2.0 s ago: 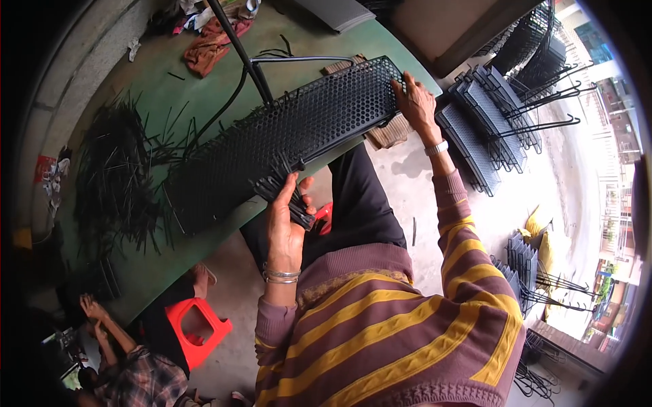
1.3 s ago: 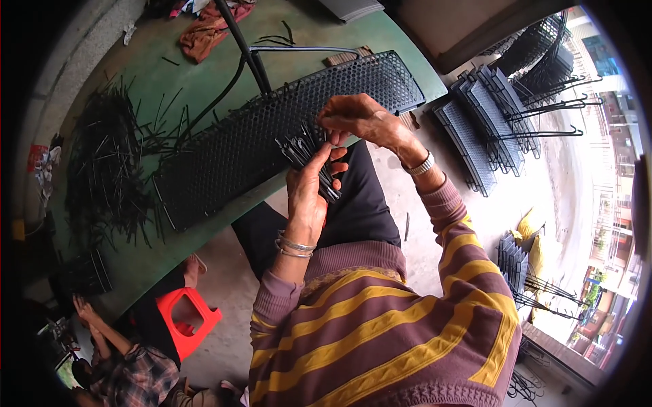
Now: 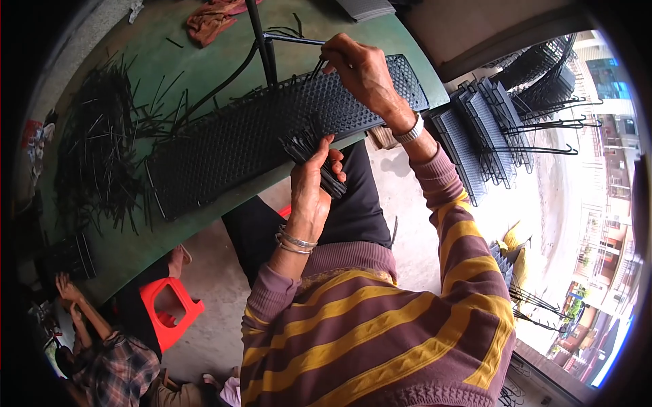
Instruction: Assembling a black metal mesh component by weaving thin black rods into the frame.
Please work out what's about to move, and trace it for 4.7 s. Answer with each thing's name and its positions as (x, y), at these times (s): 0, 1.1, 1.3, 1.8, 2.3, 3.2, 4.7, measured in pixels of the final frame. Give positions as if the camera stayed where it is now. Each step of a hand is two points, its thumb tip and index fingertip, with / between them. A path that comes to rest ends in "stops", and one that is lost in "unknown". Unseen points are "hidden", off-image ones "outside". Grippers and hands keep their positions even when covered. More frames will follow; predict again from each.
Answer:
bundle of thin black rods: (314, 163) (307, 154) (307, 153) (305, 154) (307, 158) (310, 159) (299, 173)
thin black rod: hidden hidden hidden (322, 125) (332, 66) (324, 69) (325, 70)
left hand: (322, 138)/(333, 137) (318, 132)/(323, 132) (320, 131)/(325, 131) (324, 133)/(330, 130) (316, 137)/(322, 132) (317, 139)/(326, 135) (310, 151)/(318, 149)
right hand: (331, 53)/(330, 52) (321, 68)/(321, 66) (328, 72)/(332, 73) (326, 108)/(323, 111) (351, 53)/(346, 51) (336, 53)/(330, 52) (339, 56)/(334, 55)

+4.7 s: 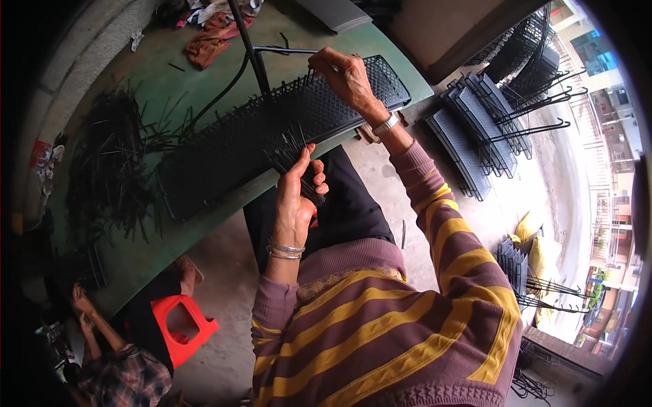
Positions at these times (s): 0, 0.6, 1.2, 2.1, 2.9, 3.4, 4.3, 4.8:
bundle of thin black rods: (295, 169) (297, 166) (286, 171) (288, 166) (257, 156) (230, 160) stops
left hand: (303, 148)/(311, 146) (304, 147)/(313, 147) (292, 152)/(301, 150) (294, 149)/(303, 145) (260, 139)/(270, 135) (236, 147)/(246, 144) (238, 156)/(247, 152) (239, 150)/(248, 146)
right hand: (320, 62)/(316, 62) (320, 59)/(314, 58) (317, 58)/(313, 56) (318, 68)/(312, 67) (363, 129)/(333, 140) (278, 201)/(282, 199) (293, 180)/(283, 176) (269, 198)/(257, 202)

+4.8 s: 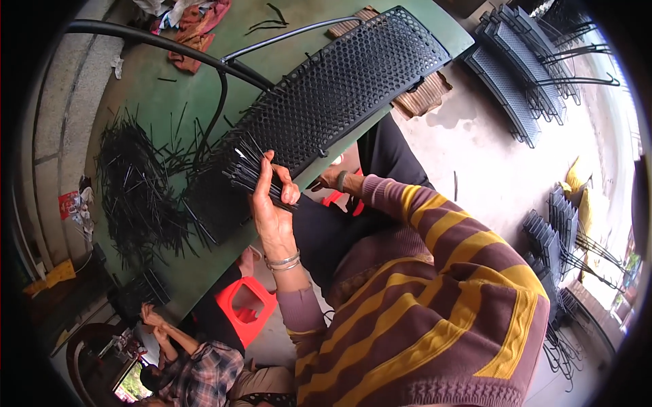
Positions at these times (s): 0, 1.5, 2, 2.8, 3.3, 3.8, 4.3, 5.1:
bundle of thin black rods: (255, 174) (342, 166) (337, 168) (339, 152) (344, 144) (342, 140) stops
left hand: (261, 162)/(269, 152) (341, 142)/(351, 140) (342, 140)/(352, 138) (351, 123)/(356, 122) (352, 117)/(359, 118) (351, 114)/(357, 113) (354, 105)/(361, 100) (354, 109)/(361, 112)
right hand: (310, 176)/(299, 182) (340, 32)/(334, 29) (320, 42)/(311, 40) (350, 97)/(346, 95) (357, 17)/(355, 17) (354, 60)/(354, 57) (362, 13)/(358, 12) (347, 35)/(347, 30)

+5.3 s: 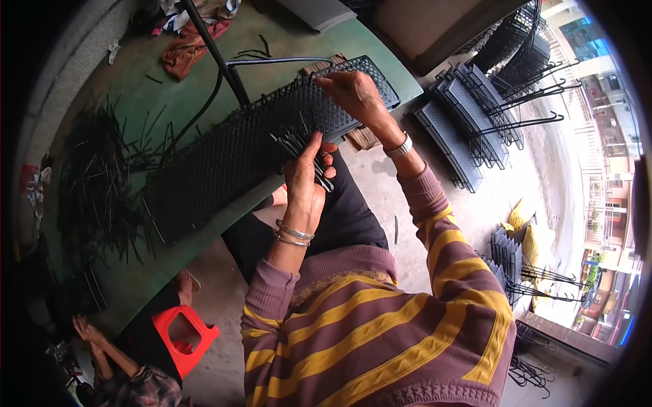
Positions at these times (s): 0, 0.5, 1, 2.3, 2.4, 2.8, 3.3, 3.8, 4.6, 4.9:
bundle of thin black rods: (303, 157) (307, 154) (309, 155) (311, 149) (310, 150) (319, 150) (320, 146) (318, 147) (333, 146) (328, 143)
left hand: (318, 133)/(319, 136) (317, 130)/(320, 130) (323, 130)/(324, 132) (328, 126)/(328, 129) (327, 126)/(327, 129) (332, 124)/(337, 126) (330, 123)/(335, 126) (334, 127)/(335, 132) (341, 124)/(349, 127) (340, 121)/(341, 124)
right hand: (325, 83)/(325, 80) (349, 55)/(351, 55) (336, 61)/(335, 60) (324, 75)/(330, 73) (326, 80)/(330, 80) (356, 62)/(353, 62) (330, 64)/(327, 63) (332, 71)/(336, 71) (344, 62)/(342, 60) (340, 66)/(336, 62)

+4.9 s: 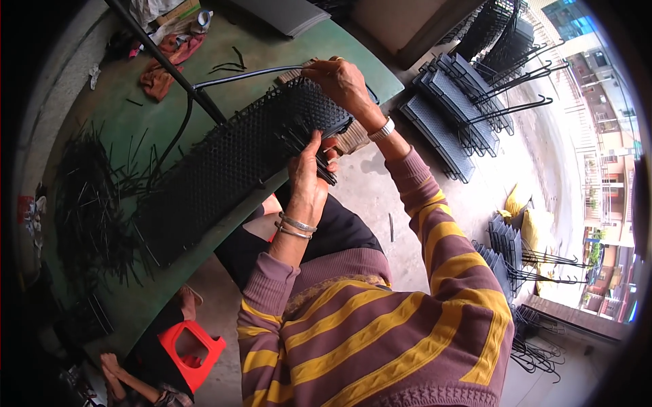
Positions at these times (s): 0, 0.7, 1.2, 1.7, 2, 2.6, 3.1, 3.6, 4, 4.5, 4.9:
right hand: (313, 72)/(309, 68) (328, 54)/(329, 55) (325, 58)/(325, 58) (315, 66)/(316, 65) (315, 66)/(316, 65) (321, 74)/(321, 70) (311, 71)/(309, 70) (327, 95)/(325, 100) (331, 49)/(331, 47) (317, 74)/(316, 69) (336, 83)/(334, 82)

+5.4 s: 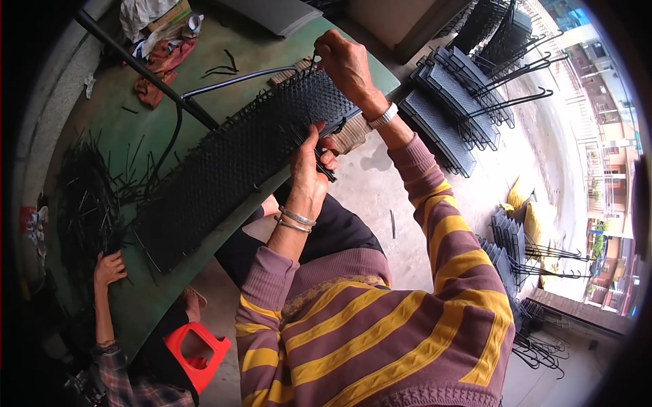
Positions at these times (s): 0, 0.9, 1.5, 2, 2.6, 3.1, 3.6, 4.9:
left hand: (313, 123)/(322, 123) (316, 125)/(325, 126) (322, 125)/(327, 124) (318, 123)/(327, 124) (318, 121)/(326, 120) (329, 126)/(335, 130) (324, 128)/(332, 133) (322, 120)/(334, 122)
right hand: (323, 46)/(323, 46) (312, 55)/(312, 57) (332, 81)/(330, 84) (327, 44)/(327, 44) (321, 64)/(324, 64) (343, 48)/(346, 50) (329, 49)/(328, 50) (333, 41)/(333, 41)

